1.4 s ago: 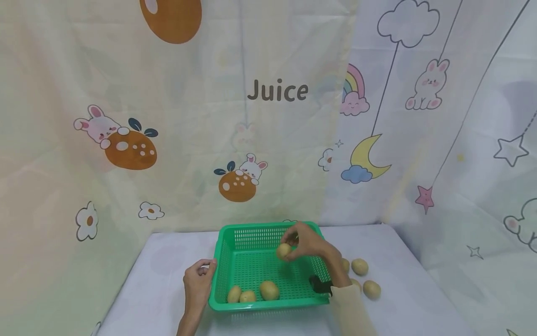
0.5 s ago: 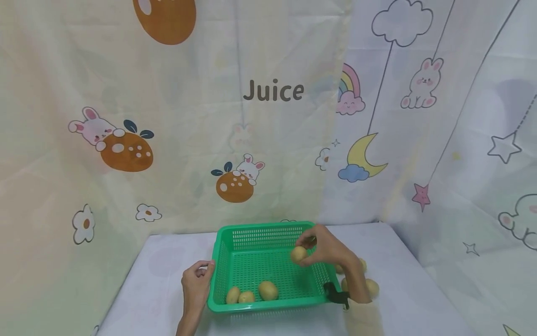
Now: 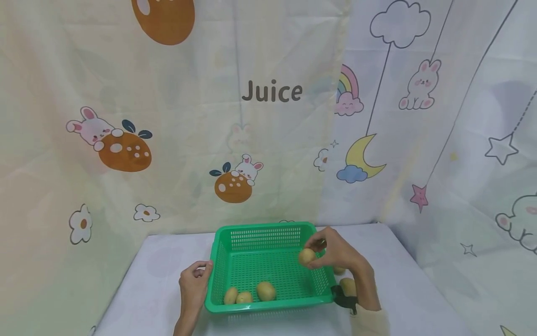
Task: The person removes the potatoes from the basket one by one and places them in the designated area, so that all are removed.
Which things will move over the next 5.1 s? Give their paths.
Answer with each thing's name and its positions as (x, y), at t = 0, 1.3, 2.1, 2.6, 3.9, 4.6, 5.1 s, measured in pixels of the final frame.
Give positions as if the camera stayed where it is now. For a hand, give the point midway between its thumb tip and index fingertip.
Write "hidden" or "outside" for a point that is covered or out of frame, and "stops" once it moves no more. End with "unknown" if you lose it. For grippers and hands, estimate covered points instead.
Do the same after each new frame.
yellow potato: (307, 256) (332, 267) (346, 274) (355, 282) (359, 303) (360, 309) (360, 313)
right hand: (307, 262) (334, 271) (349, 278) (357, 286) (362, 307) (363, 314) (364, 318)

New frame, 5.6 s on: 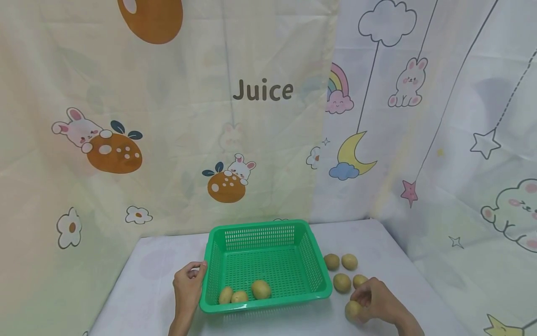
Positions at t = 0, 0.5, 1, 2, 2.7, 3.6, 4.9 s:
right hand: (358, 314) (358, 315) (357, 313) (352, 304) (356, 305) (354, 292) (308, 268)

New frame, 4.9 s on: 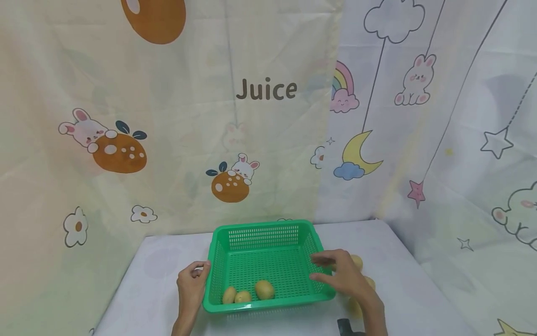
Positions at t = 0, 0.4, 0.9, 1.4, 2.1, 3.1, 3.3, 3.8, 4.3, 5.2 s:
right hand: (312, 269) (300, 269) (288, 272) (281, 277) (277, 280) (270, 286) (269, 287) (267, 288) (265, 292) (265, 297)

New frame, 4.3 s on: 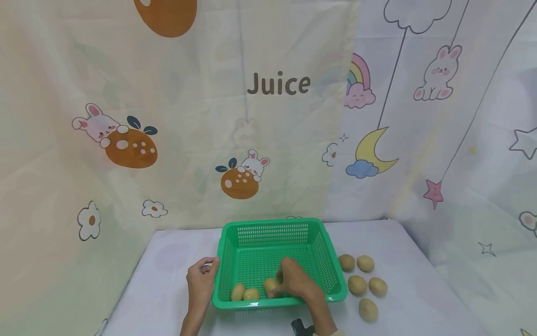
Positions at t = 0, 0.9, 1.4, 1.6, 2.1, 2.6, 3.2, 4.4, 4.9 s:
large yellow potato: (273, 287) (272, 288) (273, 287) (274, 286) (276, 283) (277, 282) (277, 283) (280, 283) (284, 283)
right hand: (274, 290) (274, 296) (274, 293) (274, 291) (276, 287) (278, 287) (278, 288) (281, 288) (285, 287)

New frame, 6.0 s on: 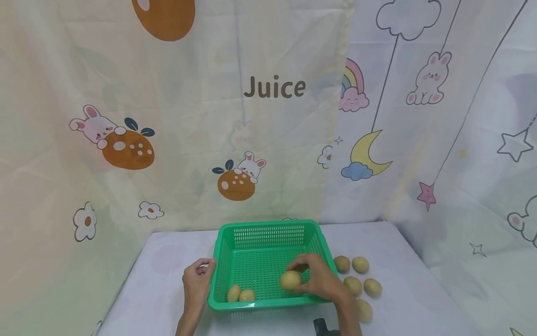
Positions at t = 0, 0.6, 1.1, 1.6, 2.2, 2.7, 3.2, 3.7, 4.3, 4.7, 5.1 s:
large yellow potato: (290, 280) (296, 280) (300, 277) (309, 274) (323, 275) (338, 276) (351, 280) (368, 289) (381, 300) (385, 303) (386, 308)
right hand: (292, 285) (296, 284) (301, 282) (309, 279) (324, 279) (341, 280) (353, 283) (369, 292) (382, 302) (388, 307) (390, 312)

